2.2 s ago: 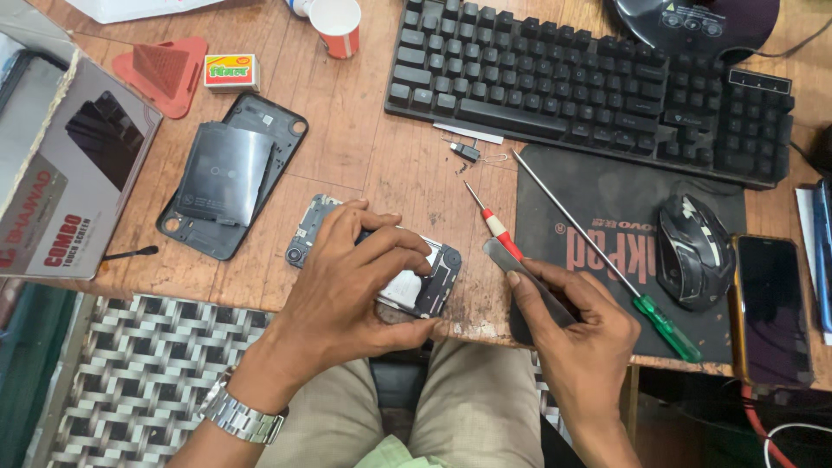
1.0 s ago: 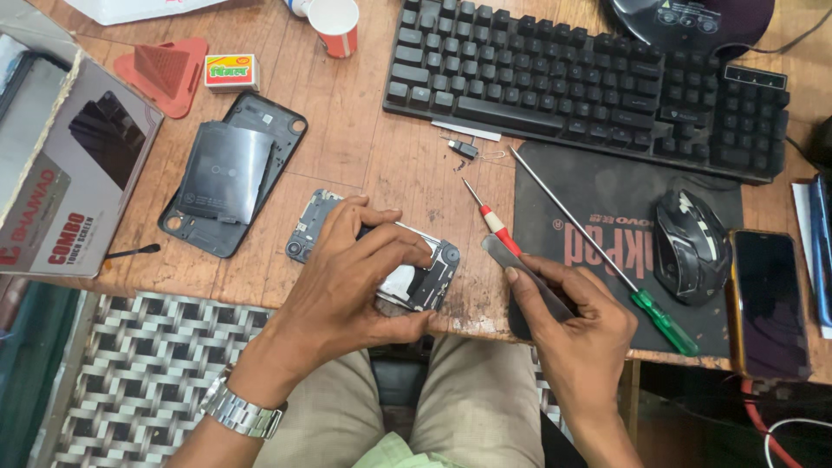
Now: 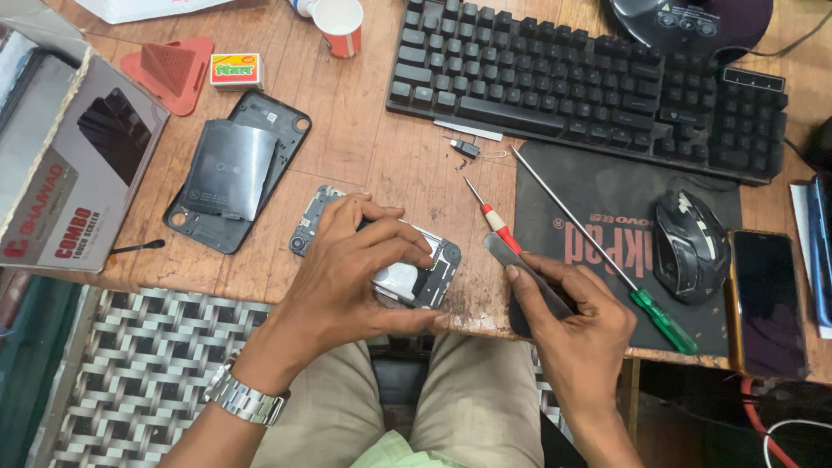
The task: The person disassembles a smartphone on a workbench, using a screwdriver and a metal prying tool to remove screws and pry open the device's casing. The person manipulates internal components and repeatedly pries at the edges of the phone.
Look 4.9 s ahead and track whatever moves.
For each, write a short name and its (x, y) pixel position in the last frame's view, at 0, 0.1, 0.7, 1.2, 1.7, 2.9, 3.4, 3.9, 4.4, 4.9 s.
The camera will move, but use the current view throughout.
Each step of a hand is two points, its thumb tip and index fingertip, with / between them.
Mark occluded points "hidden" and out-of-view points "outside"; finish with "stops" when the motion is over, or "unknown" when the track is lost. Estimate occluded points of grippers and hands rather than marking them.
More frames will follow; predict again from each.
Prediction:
flat metal prying tool: (528, 274) (527, 274) (532, 267) (521, 255) (506, 225) stops
left hand: (437, 326)/(419, 269) (438, 326)/(420, 271) (432, 322)/(421, 268) (431, 321)/(422, 267) (432, 325)/(418, 269) (421, 329)/(406, 279) (419, 331)/(403, 288) (420, 325)/(404, 282) (433, 331)/(414, 285) (439, 314)/(415, 288)
right hand: (517, 274)/(529, 255) (516, 274)/(528, 256) (522, 269)/(535, 249) (501, 258)/(510, 239) (461, 266)/(460, 248) (469, 270)/(453, 248) (468, 278)/(450, 256) (477, 270)/(454, 247) (474, 290)/(472, 254) (464, 288)/(468, 247)

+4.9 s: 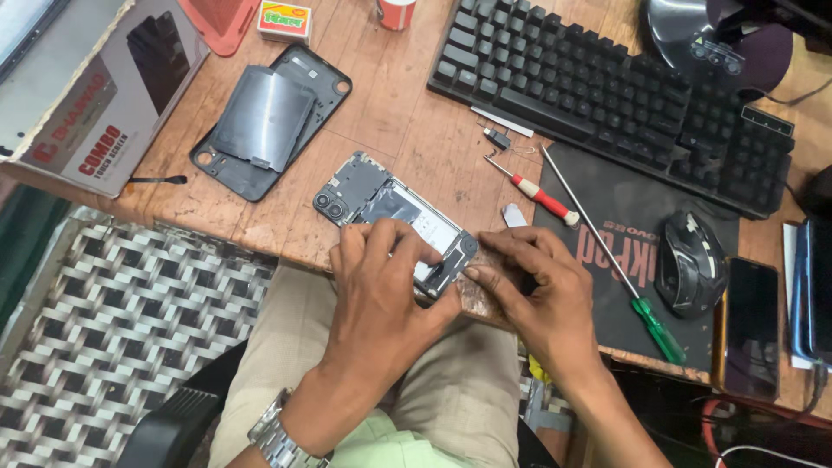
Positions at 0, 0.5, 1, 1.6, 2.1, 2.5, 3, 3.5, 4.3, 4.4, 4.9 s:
left hand: (451, 292)/(433, 263) (455, 290)/(434, 274) (454, 293)/(433, 275) (447, 296)/(430, 280) (447, 291)/(429, 277) (446, 292)/(429, 276) (450, 295)/(434, 272) (446, 298)/(432, 266) (449, 297)/(434, 266) (449, 297)/(435, 265) (450, 299)/(436, 273)
right hand: (476, 272)/(485, 234) (482, 262)/(483, 237) (472, 286)/(473, 246) (510, 284)/(468, 248) (491, 269)/(475, 243) (490, 263)/(489, 235) (477, 274)/(483, 244) stops

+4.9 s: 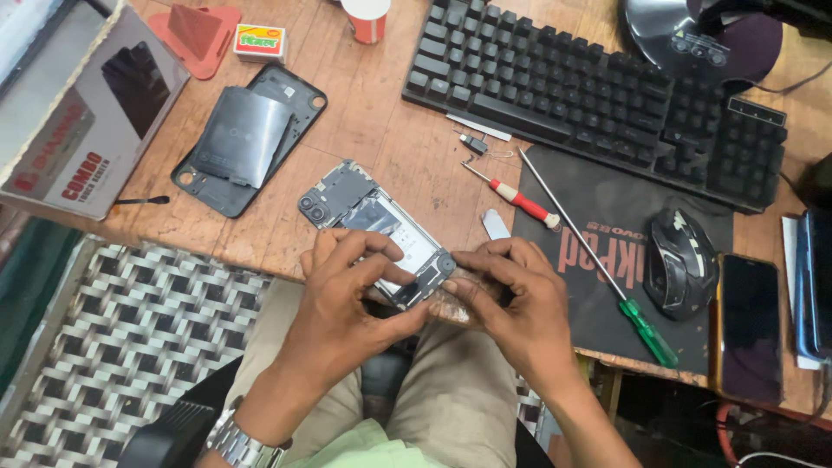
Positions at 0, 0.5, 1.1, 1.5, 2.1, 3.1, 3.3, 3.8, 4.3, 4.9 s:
left hand: (420, 312)/(404, 286) (418, 310)/(401, 281) (419, 309)/(401, 282) (417, 312)/(403, 277) (418, 312)/(419, 270) (418, 314)/(419, 271) (419, 313)/(419, 270) (419, 314)/(418, 271) (417, 311)/(417, 271) (419, 301)/(425, 262)
right hand: (453, 288)/(458, 255) (447, 288)/(449, 253) (443, 286)/(442, 246) (441, 293)/(446, 249) (443, 290)/(446, 253) (445, 295)/(448, 257) (446, 296)/(454, 261) (447, 297)/(455, 260) (460, 277)/(453, 246) (467, 270)/(463, 208)

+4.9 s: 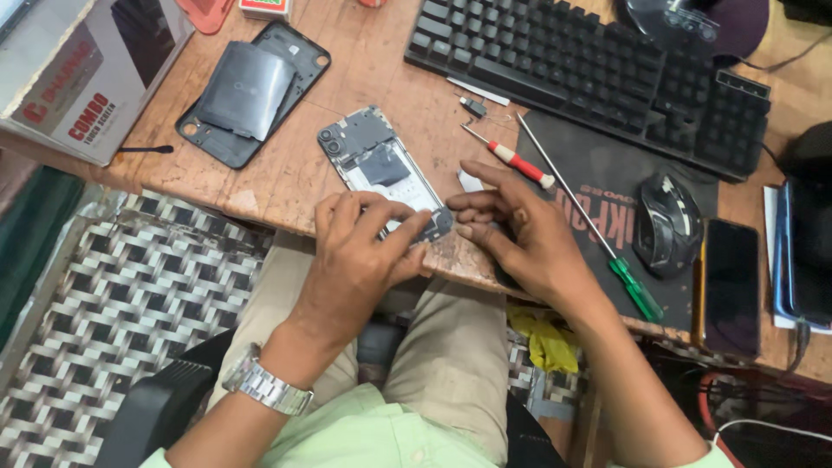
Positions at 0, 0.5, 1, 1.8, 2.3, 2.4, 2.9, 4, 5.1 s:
opened smartphone: (383, 177) (395, 165) (403, 167) (402, 169) (389, 181) (389, 191) (384, 194) (401, 191) (397, 193)
long green-handled screwdriver: (588, 220) (588, 220) (588, 220) (588, 220) (588, 220) (588, 220) (588, 220) (570, 215) (568, 182)
left hand: (420, 256)/(427, 215) (413, 237)/(418, 206) (414, 238)/(421, 209) (404, 248)/(402, 183) (414, 258)/(399, 232) (423, 267)/(407, 240) (333, 180)/(290, 126) (349, 174)/(336, 164) (346, 178)/(333, 164)
right hand: (467, 229)/(464, 167) (478, 215)/(486, 150) (479, 213)/(481, 160) (476, 213)/(473, 169) (483, 209)/(478, 172) (482, 208)/(478, 174) (406, 198)/(411, 163) (503, 182)/(520, 148) (557, 233)/(563, 202)

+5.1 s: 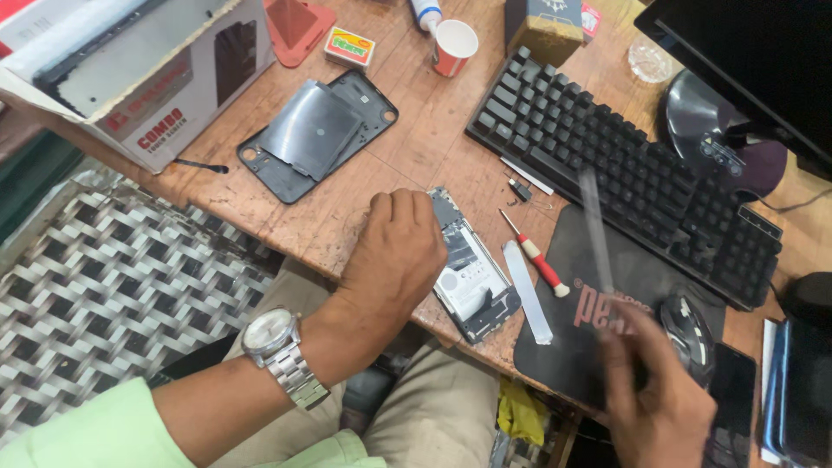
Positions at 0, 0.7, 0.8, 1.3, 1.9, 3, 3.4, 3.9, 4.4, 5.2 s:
opened smartphone: (459, 265) (456, 267) (459, 265) (458, 264) (462, 262) (464, 268) (469, 274) (469, 273) (460, 267) (471, 236)
long green-handled screwdriver: (607, 286) (548, 320) (547, 319) (529, 325) (508, 332) (609, 320) (622, 336) stops
left hand: (413, 240)/(402, 222) (415, 241)/(402, 225) (414, 240)/(402, 225) (414, 240)/(403, 226) (415, 233)/(411, 225) (437, 240)/(417, 201) (438, 241)/(426, 206) (435, 239)/(429, 206) (411, 267)/(408, 203) (456, 245)/(442, 139)
right hand: (600, 340)/(610, 312) (556, 361)/(543, 304) (558, 361)/(543, 307) (534, 360)/(529, 315) (511, 363)/(515, 325) (610, 336)/(621, 324) (618, 336)/(629, 323) (474, 343)/(521, 295) (453, 316)/(500, 277) (503, 274)/(486, 245)

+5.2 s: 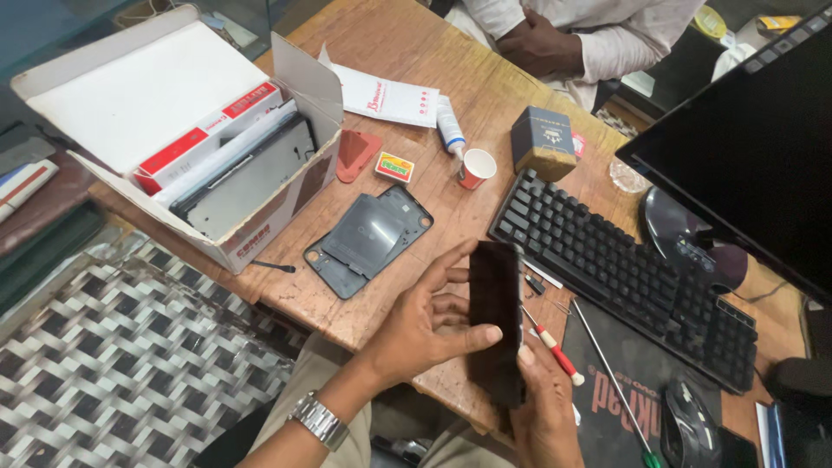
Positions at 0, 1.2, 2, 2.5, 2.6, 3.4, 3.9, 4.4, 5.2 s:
opened smartphone: (497, 322) (496, 323) (498, 322) (484, 315) (480, 322) (469, 326) (467, 327) (476, 324) (478, 326)
left hand: (491, 334)/(471, 241) (487, 329)/(474, 250) (479, 310)/(470, 254) (440, 273)/(459, 251) (437, 277)/(456, 254) (453, 332)/(438, 251) (437, 356)/(439, 259) (439, 347)/(440, 251) (443, 353)/(450, 259)
right hand: (524, 356)/(505, 327) (534, 352)/(517, 325) (528, 344)/(513, 321) (498, 377)/(503, 341) (482, 386)/(485, 349) (475, 384)/(523, 330) (481, 380)/(522, 326) (480, 380)/(532, 334) (506, 389)/(559, 340)

